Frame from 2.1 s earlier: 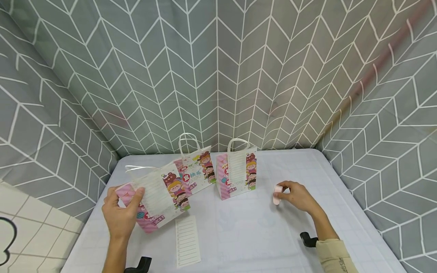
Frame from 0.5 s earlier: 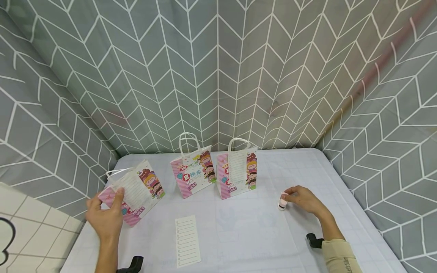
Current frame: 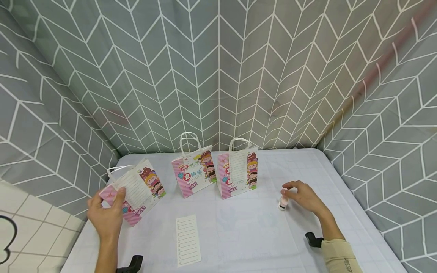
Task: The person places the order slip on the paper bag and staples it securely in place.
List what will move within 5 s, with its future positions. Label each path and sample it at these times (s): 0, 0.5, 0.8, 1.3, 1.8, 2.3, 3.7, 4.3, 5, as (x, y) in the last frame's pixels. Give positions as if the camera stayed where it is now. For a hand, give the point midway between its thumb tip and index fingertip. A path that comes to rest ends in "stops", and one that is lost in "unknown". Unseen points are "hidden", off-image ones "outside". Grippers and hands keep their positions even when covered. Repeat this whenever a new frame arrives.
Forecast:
left hand: (112, 190) (103, 189) (89, 195) (126, 195) (166, 206) (178, 217) (187, 225) stops
right hand: (282, 190) (269, 183) (257, 180) (239, 174) (227, 168) (219, 162) (203, 153) (204, 156) (198, 161)

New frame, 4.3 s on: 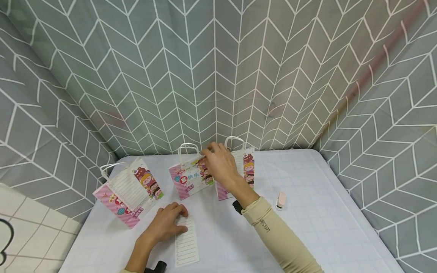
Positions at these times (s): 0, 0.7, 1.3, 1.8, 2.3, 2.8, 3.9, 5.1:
pink cartoon paper bag: (192, 175) (192, 180) (194, 188) (198, 193) (203, 195) (207, 199) (217, 199) (220, 197)
pink cartoon paper bag with stapled slip: (239, 171) (239, 171) (239, 171) (240, 170) (243, 170) (243, 169) (252, 169) (254, 169)
white lined order slip: (186, 241) (188, 242) (188, 243) (189, 244) (195, 230) (203, 213) (213, 205) (218, 197)
left hand: (185, 226) (185, 227) (184, 224) (186, 226) (191, 217) (196, 212) (204, 201) (211, 184)
right hand: (201, 157) (195, 162) (197, 171) (205, 174) (212, 178) (216, 181) (229, 182) (231, 182)

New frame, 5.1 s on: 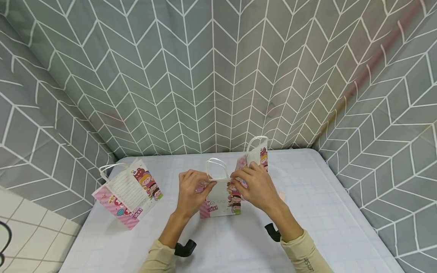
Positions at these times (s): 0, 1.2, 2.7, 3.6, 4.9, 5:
right hand: (230, 182) (226, 182) (254, 177) (277, 189) (283, 199) (283, 199)

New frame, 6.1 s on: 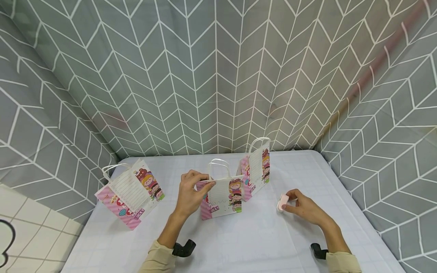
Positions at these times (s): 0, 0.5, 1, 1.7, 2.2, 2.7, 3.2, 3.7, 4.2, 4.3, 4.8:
small pink stapler: (283, 202) (283, 204) (281, 204) (277, 203) (273, 202) (269, 197) (266, 189) (259, 181) (256, 178) (256, 177) (254, 171)
right hand: (284, 202) (284, 205) (282, 204) (277, 203) (274, 202) (270, 197) (267, 189) (261, 182) (258, 179) (258, 178) (257, 172)

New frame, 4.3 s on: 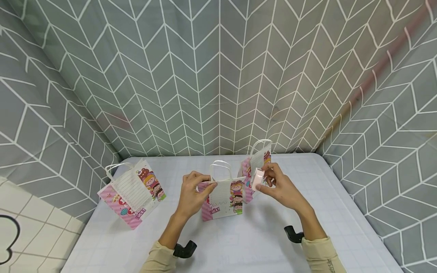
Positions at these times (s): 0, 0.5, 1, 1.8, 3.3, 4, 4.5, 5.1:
small pink stapler: (257, 179) (256, 173) (252, 167) (237, 166) (221, 174) stops
right hand: (259, 180) (258, 174) (255, 169) (238, 167) (220, 176) stops

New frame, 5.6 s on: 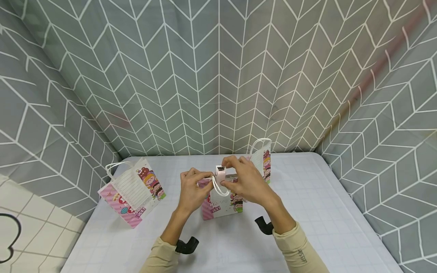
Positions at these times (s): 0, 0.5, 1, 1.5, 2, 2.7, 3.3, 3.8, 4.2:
left hand: (213, 180) (213, 180) (213, 179) (213, 180) (216, 182) (218, 183) (217, 183) (219, 185) (219, 187)

